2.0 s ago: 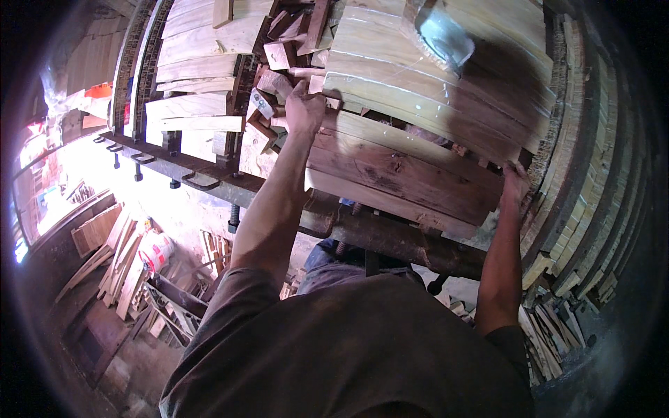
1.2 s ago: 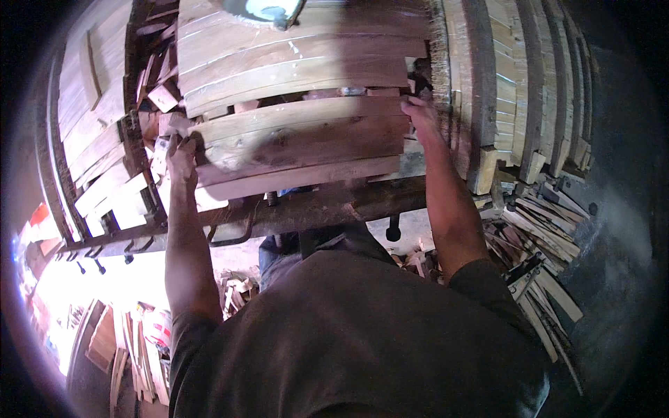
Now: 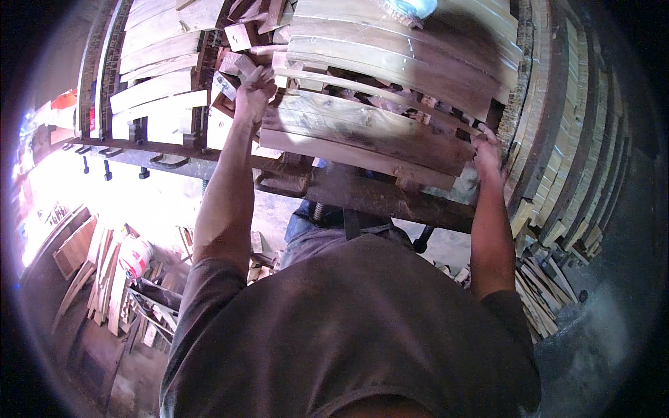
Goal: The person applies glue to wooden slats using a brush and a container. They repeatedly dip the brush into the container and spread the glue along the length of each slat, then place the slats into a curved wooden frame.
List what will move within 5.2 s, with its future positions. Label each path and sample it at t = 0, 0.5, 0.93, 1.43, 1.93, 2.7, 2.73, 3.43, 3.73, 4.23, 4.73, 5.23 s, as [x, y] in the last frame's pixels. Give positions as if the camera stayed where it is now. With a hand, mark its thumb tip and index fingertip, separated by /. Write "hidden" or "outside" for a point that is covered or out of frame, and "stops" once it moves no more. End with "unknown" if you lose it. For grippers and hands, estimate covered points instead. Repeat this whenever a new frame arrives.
glue brush: [410, 19] [410, 19] [410, 19] [410, 19] [410, 19] [410, 19] [410, 19] [420, 8] [422, 7] [369, 47] [316, 70] [391, 95]
pale wooden slat: [378, 92] [378, 99] [380, 101] [378, 96] [374, 120] [365, 115] stops
knotty wooden slat: [371, 118] [371, 118] [372, 124] [378, 106] [373, 135] [369, 90] stops
left hand: [273, 84]/[264, 69] [274, 91]/[269, 80] [280, 102]/[280, 89] [271, 83]/[266, 67] [270, 101]/[271, 80] [257, 101]/[251, 81] [254, 108]/[251, 87] [251, 147]/[249, 137] [252, 148]/[247, 139] [251, 145]/[245, 136] stops
right hand: [473, 137]/[477, 123] [470, 139]/[473, 135] [464, 146]/[466, 144] [478, 144]/[486, 131] [464, 156]/[471, 144] [469, 113]/[480, 99] [464, 105]/[475, 91] outside/[434, 1] [457, 11]/[448, 10] [414, 46]/[405, 52] [336, 65]/[341, 62] [403, 97]/[409, 94]

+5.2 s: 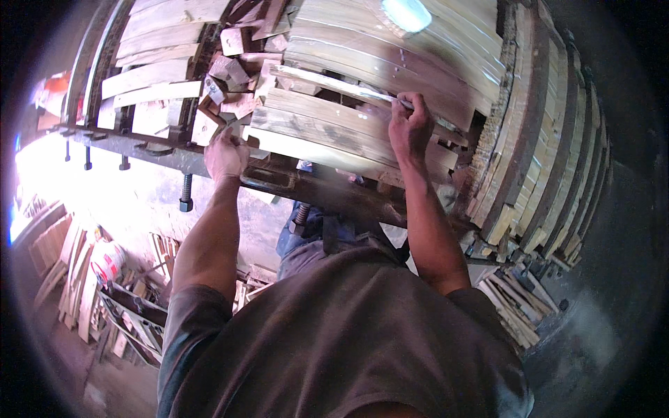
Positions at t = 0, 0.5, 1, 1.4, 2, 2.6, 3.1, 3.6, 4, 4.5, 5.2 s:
glue brush: [385, 98] [441, 130] [470, 149] [474, 151] [332, 82] [323, 90] [457, 149] [414, 118] [397, 45] [417, 19] [416, 27]
knotty wooden slat: [361, 93] [361, 93] [361, 93] [361, 93] [361, 93] [361, 93] [361, 93] [361, 93] [361, 93] [361, 93] [368, 107]
left hand: [238, 140]/[232, 130] [233, 137]/[230, 128] [230, 138]/[225, 128] [230, 139]/[225, 130] [236, 140]/[233, 134] [234, 142]/[231, 132] [230, 138]/[226, 129] [229, 145]/[225, 135] [232, 144]/[230, 137] [232, 144]/[228, 137] [263, 84]/[261, 71]
right hand: [396, 102]/[401, 100] [457, 140]/[460, 138] [481, 162]/[484, 159] [479, 166]/[483, 161] [341, 95]/[335, 89] [328, 95]/[330, 88] [468, 164]/[470, 163] [418, 140]/[417, 134] [409, 59]/[411, 59] [425, 24]/[431, 17] [469, 148]/[468, 151]

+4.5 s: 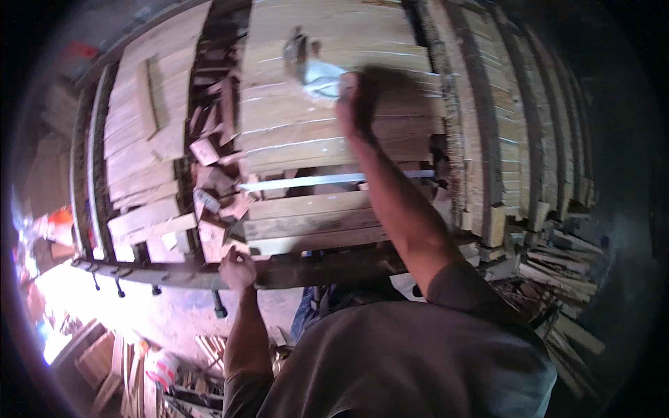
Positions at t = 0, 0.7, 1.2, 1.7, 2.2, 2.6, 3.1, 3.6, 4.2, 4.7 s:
knotty wooden slat: [332, 180] [335, 175] [340, 174] [338, 170] [340, 170] [342, 169] [329, 165] stops
left hand: [239, 256]/[234, 250] [242, 198]/[236, 187] [246, 189]/[236, 182] [247, 185]/[244, 175] [254, 190]/[240, 176] [248, 195]/[229, 181] [241, 203]/[232, 188] [246, 211]/[237, 197] [248, 210]/[236, 195] [250, 229]/[238, 214]
right hand: [342, 88]/[343, 79] [440, 169]/[441, 170] [427, 173]/[431, 170] [428, 171]/[430, 166] [426, 176]/[430, 167] [429, 178]/[431, 167] [421, 176]/[420, 161] [425, 184]/[424, 175] [427, 186]/[431, 177] [431, 207]/[431, 193]

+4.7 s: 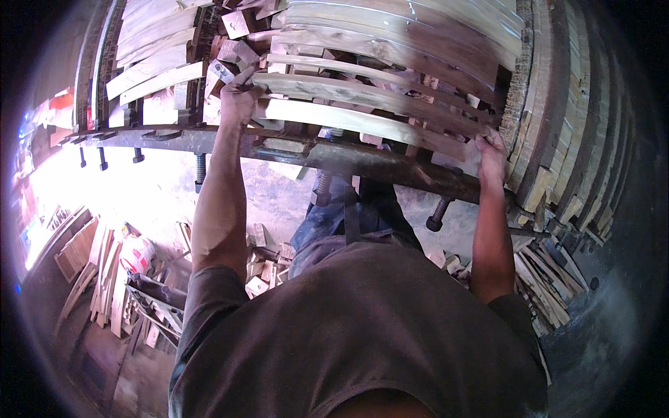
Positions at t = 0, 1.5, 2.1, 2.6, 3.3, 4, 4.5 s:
glue brush: outside outside outside outside outside [373, 30] [309, 50]
darker wooden slat: [368, 98] [371, 94] [352, 90] stops
left hand: [265, 88]/[257, 71] [269, 86]/[264, 66] [241, 115]/[237, 97] [246, 117]/[240, 107] stops
right hand: [478, 139]/[482, 125] [469, 140]/[473, 128] [497, 115]/[504, 101] outside outside [416, 29]/[408, 35] [330, 41]/[334, 41]

